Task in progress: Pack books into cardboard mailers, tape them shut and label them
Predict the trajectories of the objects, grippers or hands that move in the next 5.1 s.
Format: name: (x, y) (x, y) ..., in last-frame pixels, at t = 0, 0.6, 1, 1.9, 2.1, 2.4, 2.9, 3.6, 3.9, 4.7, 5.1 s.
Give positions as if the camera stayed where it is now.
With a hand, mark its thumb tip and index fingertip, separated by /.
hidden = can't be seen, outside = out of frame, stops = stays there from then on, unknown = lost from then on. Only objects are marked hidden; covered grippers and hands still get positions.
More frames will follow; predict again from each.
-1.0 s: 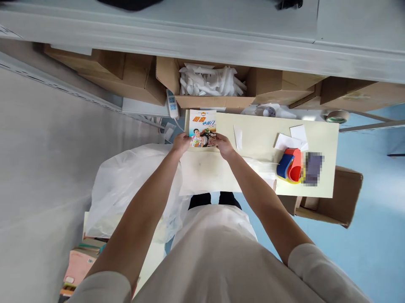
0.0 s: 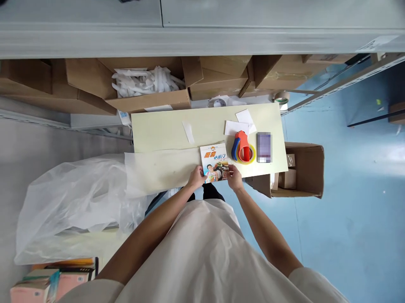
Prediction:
book with colorful cover: (215, 162) (214, 161) (213, 160) (199, 150) (194, 151) (193, 152) (195, 151) (182, 152) (176, 153) (188, 152) (164, 148)
white foam wrapping sheet: (177, 171) (177, 171) (178, 170) (180, 152) (181, 152) (182, 153) (185, 152) (181, 152) (179, 154) (190, 152) (169, 148)
left hand: (206, 177)/(204, 171) (206, 178)/(207, 165) (205, 179)/(209, 167) (198, 156)/(200, 154) (185, 153)/(188, 156) (186, 160)/(186, 155) (188, 163)/(188, 154) (175, 156)/(181, 154) (166, 152)/(170, 159) (189, 163)/(189, 159) (162, 155)/(169, 152)
right hand: (227, 173)/(226, 167) (224, 171)/(226, 160) (221, 164)/(225, 156) (206, 158)/(210, 150) (198, 157)/(197, 150) (194, 158)/(192, 154) (207, 160)/(210, 155) (180, 163)/(184, 157) (168, 166)/(173, 158) (198, 161)/(203, 155) (165, 161)/(173, 152)

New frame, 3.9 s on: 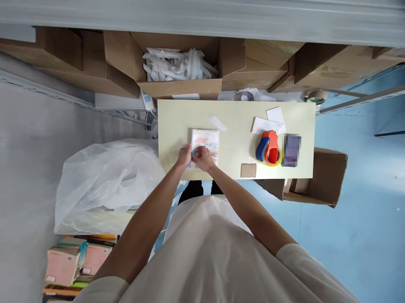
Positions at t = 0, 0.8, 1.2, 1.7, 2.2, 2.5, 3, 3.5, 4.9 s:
book with colorful cover: (205, 146) (222, 147) (202, 141) (197, 143) (190, 137) (179, 120) (177, 119) stops
white foam wrapping sheet: (204, 146) (220, 147) (202, 141) (197, 143) (190, 137) (179, 120) (177, 119) stops
left hand: (192, 144)/(194, 151) (213, 158)/(213, 153) (192, 146)/(195, 144) (185, 151)/(182, 149) (179, 149)/(177, 148) (167, 132)/(169, 132) (166, 135)/(163, 135) (177, 193)/(173, 185) outside
right hand: (193, 158)/(197, 150) (225, 157)/(230, 151) (194, 154)/(201, 145) (205, 159)/(208, 151) (197, 153)/(200, 141) (186, 138)/(190, 126) (189, 141)/(195, 129) (209, 174)/(207, 164) outside

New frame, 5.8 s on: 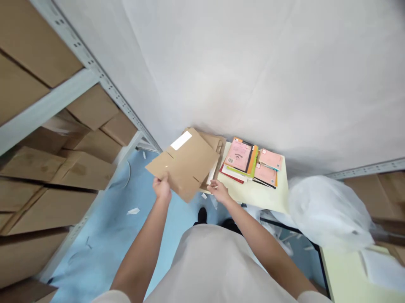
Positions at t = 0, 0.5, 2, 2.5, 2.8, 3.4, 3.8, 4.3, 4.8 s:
brown cardboard mailer box: (184, 163) (271, 210) outside outside outside outside outside outside outside
left hand: (167, 172)/(163, 173) (244, 193)/(235, 185) outside outside outside outside outside outside outside
right hand: (207, 188)/(210, 184) (323, 237)/(333, 225) outside outside outside outside outside outside outside

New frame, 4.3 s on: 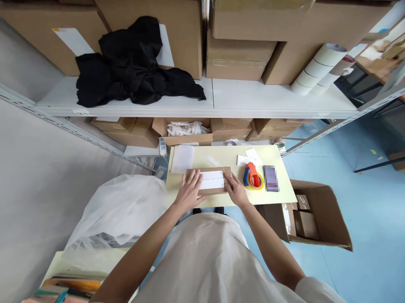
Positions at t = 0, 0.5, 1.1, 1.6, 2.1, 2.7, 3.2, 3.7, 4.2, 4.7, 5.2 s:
blue and orange tape dispenser: (252, 177) (252, 175) (227, 169) (226, 171) (227, 173) (229, 176) (222, 178) (219, 179) (224, 178) (250, 177) (256, 177)
left hand: (204, 192)/(202, 174) (208, 192)/(205, 174) (203, 188)/(206, 176) (202, 169)/(206, 167) (208, 169)/(207, 171) (184, 175)/(182, 176) (178, 184)/(175, 185) (186, 181)/(182, 176) (199, 197)/(200, 168) (205, 196)/(204, 167) (236, 192)/(235, 169)
right hand: (226, 185)/(224, 174) (244, 181)/(248, 179) (233, 158)/(237, 169) (230, 162)/(236, 171) (232, 164)/(238, 172) (230, 169)/(236, 176) (221, 172)/(232, 178) (219, 171)/(231, 178) (225, 171)/(239, 176) (250, 173)/(259, 178) (255, 174)/(263, 178)

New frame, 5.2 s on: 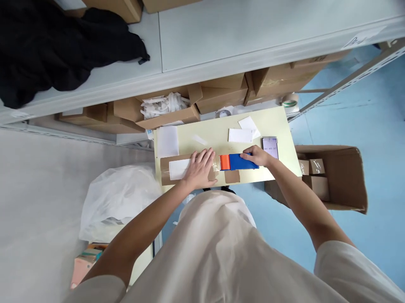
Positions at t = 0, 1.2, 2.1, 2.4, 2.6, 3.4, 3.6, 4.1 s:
brown cardboard mailer box: (187, 169) (185, 173) (195, 167) (198, 167) (198, 167) (199, 164) stops
left hand: (217, 180)/(216, 153) (196, 174)/(192, 155) (163, 166)/(176, 160) (174, 172)/(179, 163) (182, 194)/(177, 173) (166, 164)/(166, 156) (177, 173)/(174, 168) (190, 178)/(171, 163)
right hand: (241, 157)/(252, 160) (241, 163)/(244, 162) (214, 157)/(216, 154) (214, 165)/(218, 157) (213, 185)/(224, 166) (225, 167)/(228, 159) (213, 174)/(225, 169) (213, 173)/(223, 149)

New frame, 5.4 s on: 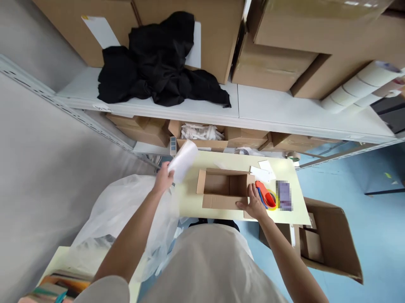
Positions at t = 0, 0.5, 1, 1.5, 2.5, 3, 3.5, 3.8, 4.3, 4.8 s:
book with colorful cover: (182, 162) (235, 188) (228, 186) (222, 182) hidden hidden hidden hidden hidden hidden
white foam wrapping sheet: (182, 162) (235, 188) (228, 186) (222, 182) hidden hidden hidden hidden hidden hidden
brown cardboard mailer box: (225, 188) (223, 188) (223, 187) (223, 182) (221, 184) (224, 183) (224, 185) (223, 190) (223, 197) (223, 197)
blue and orange tape dispenser: (266, 196) (266, 196) (266, 196) (266, 196) (266, 196) (265, 194) (263, 181) (246, 178) (242, 185) (242, 187)
left hand: (172, 170)/(170, 162) (209, 180)/(218, 177) (212, 183)/(220, 178) (207, 191)/(199, 174) (207, 187)/(200, 175) (218, 191)/(222, 177) (216, 195)/(223, 181) (216, 200)/(222, 187) (226, 176)/(229, 180) (226, 178)/(226, 180)
right hand: (239, 201)/(249, 184) (235, 200)/(247, 184) (235, 203)/(247, 183) (243, 192)/(255, 179) (241, 190)/(238, 180) (251, 188)/(255, 180) (265, 189)/(265, 179) (253, 174)/(253, 182) (245, 179)/(248, 187) (246, 180)/(249, 189)

